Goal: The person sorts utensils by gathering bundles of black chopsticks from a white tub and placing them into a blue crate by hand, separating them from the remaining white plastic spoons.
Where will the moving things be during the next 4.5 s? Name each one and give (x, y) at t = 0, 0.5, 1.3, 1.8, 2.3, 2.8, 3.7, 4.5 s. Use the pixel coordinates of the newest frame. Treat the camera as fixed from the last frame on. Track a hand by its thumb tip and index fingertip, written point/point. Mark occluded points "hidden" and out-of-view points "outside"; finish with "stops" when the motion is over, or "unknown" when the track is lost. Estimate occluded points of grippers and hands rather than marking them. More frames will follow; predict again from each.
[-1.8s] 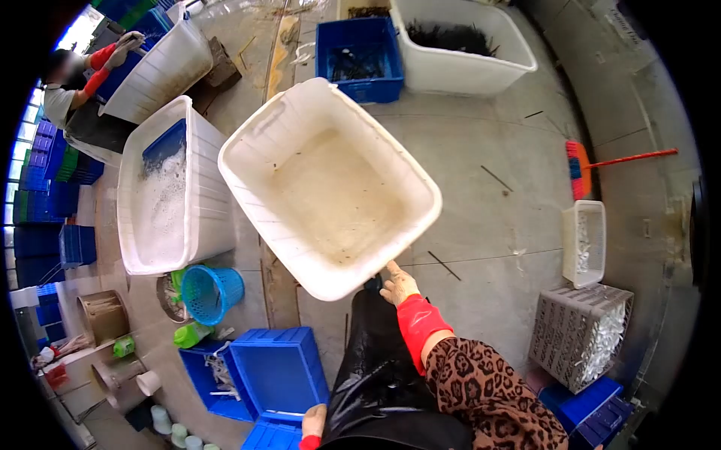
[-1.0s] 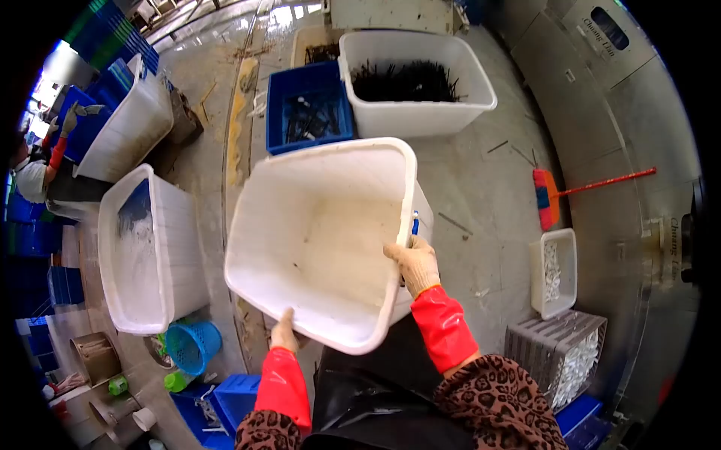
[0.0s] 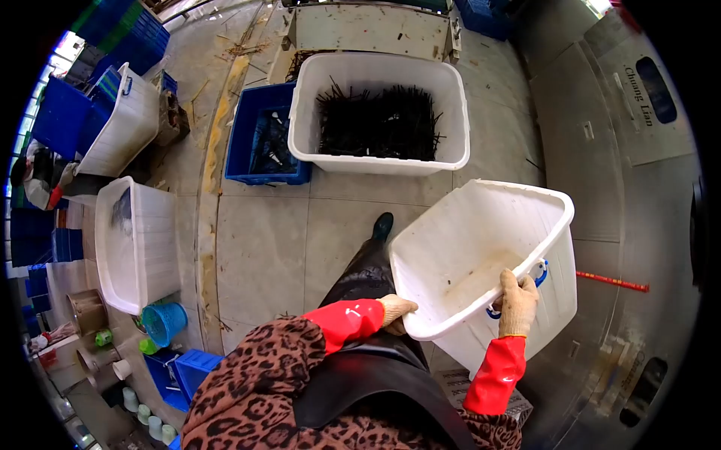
empty white plastic tub: (487, 268) (517, 148) (531, 156) (530, 154) (522, 133) (512, 139) (513, 155) (448, 164)
white tub of black chopsticks: (379, 115) (379, 115) (379, 115) (379, 115) (379, 115) (372, 154) (372, 244) (346, 331)
left hand: (419, 311)/(414, 324) (434, 226)/(431, 239) (311, 230)/(315, 237) (345, 242)/(348, 246) (371, 215)/(373, 230) (378, 212)/(377, 221) (381, 313)/(375, 315) (406, 307)/(402, 305)
right hand: (508, 278)/(506, 289) (512, 164)/(518, 168) (496, 157)/(498, 152) (499, 152)/(501, 150) (522, 141)/(528, 141) (545, 127)/(551, 126) (546, 129)/(548, 126) (519, 113)/(517, 112)

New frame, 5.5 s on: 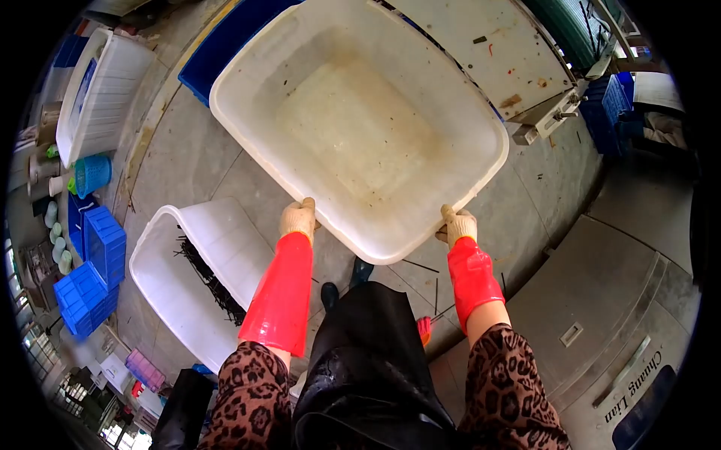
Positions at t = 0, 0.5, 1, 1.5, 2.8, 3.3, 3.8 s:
empty white plastic tub: (358, 126) (376, 136) (396, 138) (396, 138) (396, 138) hidden hidden
white tub of black chopsticks: (208, 281) (208, 281) (208, 281) (232, 303) (216, 290) (163, 315) (143, 305)
left hand: (311, 202)/(315, 217) (344, 235)/(347, 238) (294, 336)/(300, 342) (298, 375)/(311, 377) (308, 394)/(309, 391) (264, 399)/(263, 396) (211, 383)/(213, 381)
right hand: (445, 210)/(444, 216) (466, 237)/(464, 244) (470, 294)/(470, 290) (271, 165)/(275, 146) (191, 127)/(198, 116) (111, 180)/(114, 167) (100, 212)/(104, 198)

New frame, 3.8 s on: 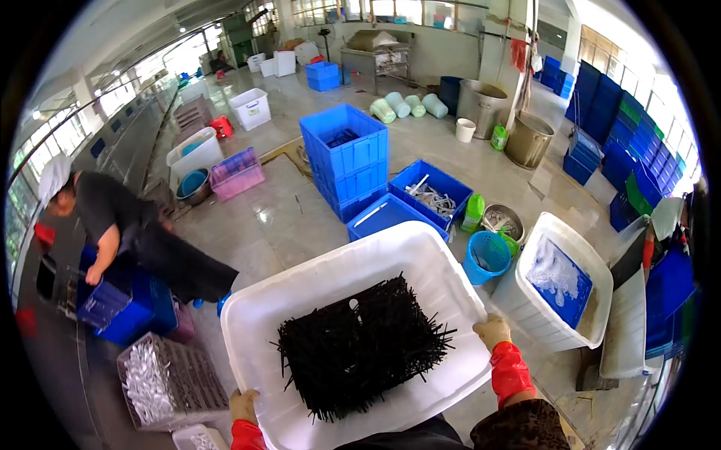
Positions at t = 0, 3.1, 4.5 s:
white tub of black chopsticks: (358, 343) hidden (469, 251)

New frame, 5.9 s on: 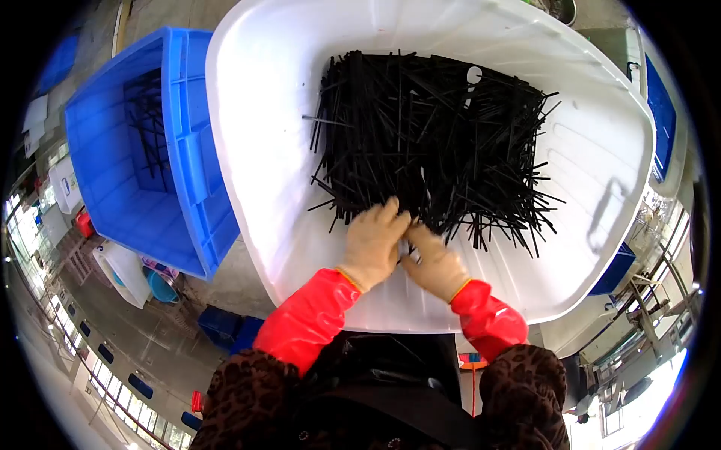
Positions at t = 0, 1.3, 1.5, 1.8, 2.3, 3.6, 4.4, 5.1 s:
bundle of black chopsticks: (377, 141) (379, 143) (376, 140) (384, 148) (379, 153) (379, 162) (379, 144) (381, 145)
left hand: (393, 244)/(399, 222) (339, 131)/(336, 141) (338, 143)/(328, 137) (343, 153)/(335, 155) (342, 138)/(347, 142) (359, 155)/(350, 154) (364, 140)/(357, 134) (374, 133)/(363, 133)
right hand: (414, 260)/(410, 238) (418, 128)/(443, 122) (411, 139)/(438, 128) (417, 138)/(440, 128) (424, 172)/(404, 153) (419, 159)/(396, 153) (403, 138)/(425, 127) (395, 144)/(391, 132)

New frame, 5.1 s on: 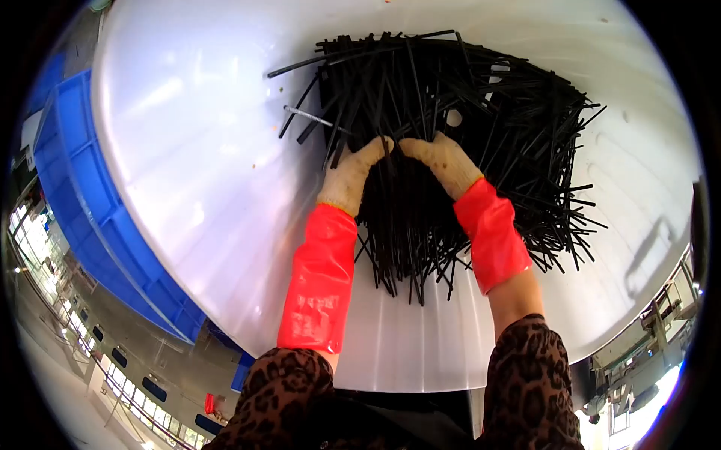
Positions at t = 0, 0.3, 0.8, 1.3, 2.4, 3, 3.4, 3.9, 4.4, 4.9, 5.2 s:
white tub of black chopsticks: (422, 169) (422, 169) (422, 169) (422, 169) (422, 169) (422, 169) (422, 169) (422, 169) (473, 202) (427, 186) (427, 186)
bundle of black chopsticks: (394, 163) (400, 174) (414, 183) (420, 233) (464, 383) (34, 239) (146, 186) (127, 174) (127, 174) (127, 174) hidden
left hand: (384, 149)/(370, 145) (367, 194)/(384, 179) (417, 255)/(386, 203) (422, 295)/(407, 250) outside/(417, 417) unknown
right hand: (411, 160)/(406, 144) (417, 211)/(420, 191) (425, 256)/(422, 246) (437, 270)/(427, 270) outside unknown

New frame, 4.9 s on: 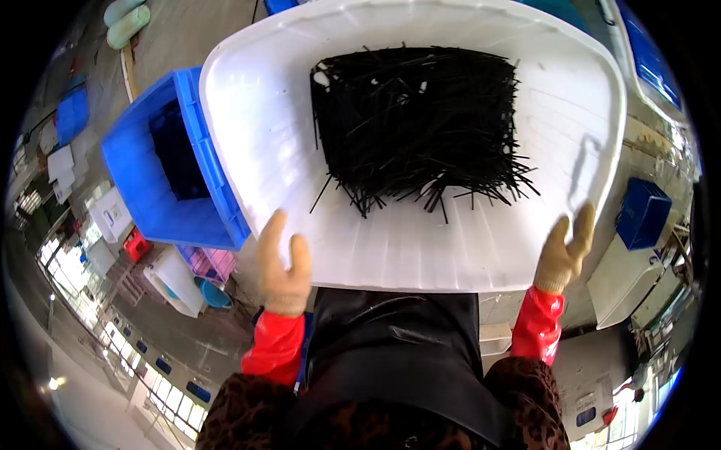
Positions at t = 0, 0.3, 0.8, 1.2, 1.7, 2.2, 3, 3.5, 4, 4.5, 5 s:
bundle of black chopsticks: hidden (386, 121) (386, 121) (381, 124) (384, 130) (390, 126) (391, 138) (404, 133) (384, 127) (387, 132) (393, 130)
left hand: (297, 240)/(277, 220) (321, 119)/(307, 122) (331, 123)/(315, 126) (328, 113)/(311, 116) (350, 111)/(338, 115) (344, 98)/(334, 107) (376, 108)/(372, 116) (381, 117)/(368, 122) (362, 121)/(342, 119) (372, 131)/(354, 128) (379, 130)/(364, 128)
right hand: (560, 221)/(585, 209) (493, 91)/(505, 89) (373, 195)/(400, 172) (468, 143)/(469, 149) (422, 174)/(431, 171) (456, 139)/(453, 155) (437, 144)/(442, 142) (422, 138)/(438, 137) (414, 133)/(429, 130) (429, 150)/(421, 138) (422, 126)/(412, 136)

